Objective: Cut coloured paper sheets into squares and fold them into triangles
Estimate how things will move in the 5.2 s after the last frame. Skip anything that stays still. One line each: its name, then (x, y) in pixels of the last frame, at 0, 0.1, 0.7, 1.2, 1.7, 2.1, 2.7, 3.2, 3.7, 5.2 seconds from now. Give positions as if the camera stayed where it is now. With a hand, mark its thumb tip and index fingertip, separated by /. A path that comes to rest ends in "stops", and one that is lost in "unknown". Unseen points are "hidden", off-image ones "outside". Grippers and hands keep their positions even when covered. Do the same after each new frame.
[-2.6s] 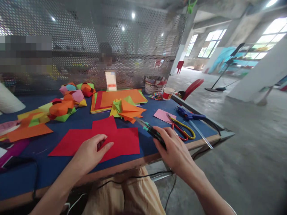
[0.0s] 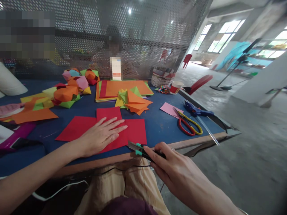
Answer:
black and green utility knife: (147, 152) (146, 151) (144, 151) (143, 151) (142, 152) (141, 152) (139, 155) (137, 156) (133, 157) (123, 159)
right hand: (154, 162)/(143, 148) (154, 162)/(143, 148) (152, 161)/(141, 148) (152, 160)/(141, 148) (151, 162)/(140, 150) (150, 161)/(139, 149) (148, 164)/(138, 151) (148, 165)/(135, 151) (145, 166)/(132, 153) (137, 167)/(124, 154)

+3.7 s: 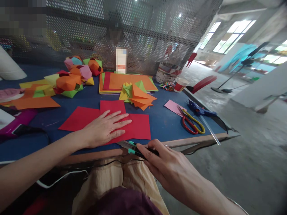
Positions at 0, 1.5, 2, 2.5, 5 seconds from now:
black and green utility knife: (140, 151) (131, 152) (128, 152) (125, 152) (172, 123)
right hand: (149, 160)/(137, 147) (141, 161)/(129, 148) (138, 161)/(127, 148) (135, 161)/(125, 148) (144, 135)/(145, 118)

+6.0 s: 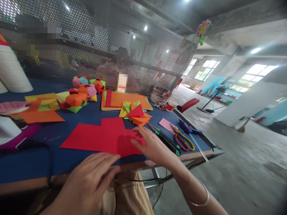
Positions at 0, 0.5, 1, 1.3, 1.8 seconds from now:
red paper strip: (114, 137) (115, 139) (114, 137) (116, 147) (115, 147)
left hand: (117, 170)/(120, 159) (110, 159)/(109, 142) (110, 161)/(110, 144) (105, 162)/(118, 144) (100, 161)/(120, 143)
right hand: (132, 139)/(131, 132) (121, 122)/(122, 119) (117, 131)/(119, 119) (121, 136)/(120, 124) (147, 146)/(143, 136)

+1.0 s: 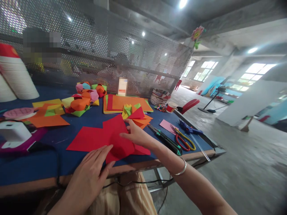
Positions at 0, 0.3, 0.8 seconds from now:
red paper strip: (117, 139) (120, 148) (118, 148)
left hand: (114, 161)/(113, 145) (109, 162)/(122, 145) (105, 162)/(123, 144)
right hand: (119, 134)/(121, 121) (124, 137)/(122, 126) (148, 147)/(144, 137)

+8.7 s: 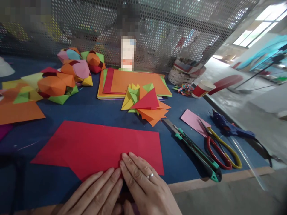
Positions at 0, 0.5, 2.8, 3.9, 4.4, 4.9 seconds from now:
red paper strip: (110, 156) (108, 156) (115, 162) (107, 158) (106, 160) (101, 161)
left hand: (110, 199)/(120, 184) (95, 205)/(108, 192) unknown
right hand: (133, 183)/(119, 164) (129, 193)/(117, 165) (161, 192)/(147, 171) (160, 188)/(146, 171) (159, 190)/(145, 173) (156, 192)/(143, 171)

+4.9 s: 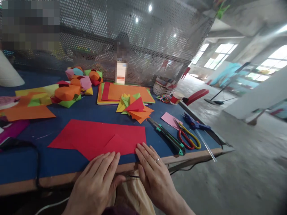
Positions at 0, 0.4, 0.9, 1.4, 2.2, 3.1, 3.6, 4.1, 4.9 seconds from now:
red paper strip: (103, 143) (104, 144) (105, 143) (105, 144) (110, 142) (106, 142) (105, 143) (106, 142) (111, 153)
left hand: (124, 173)/(120, 155) (118, 174)/(115, 159) (107, 172)/(110, 157) (107, 173)/(107, 161) (139, 174)/(133, 156) (101, 175)/(98, 159) (94, 175)/(96, 163) (94, 170)/(99, 160) (101, 178)/(98, 162)
right hand: (142, 164)/(133, 151) (124, 170)/(118, 153) (146, 162)/(138, 148) (108, 175)/(107, 156) (141, 167)/(133, 152) (126, 166)/(120, 152) (120, 171)/(113, 157) (150, 157)/(143, 144) (133, 173)/(125, 163)

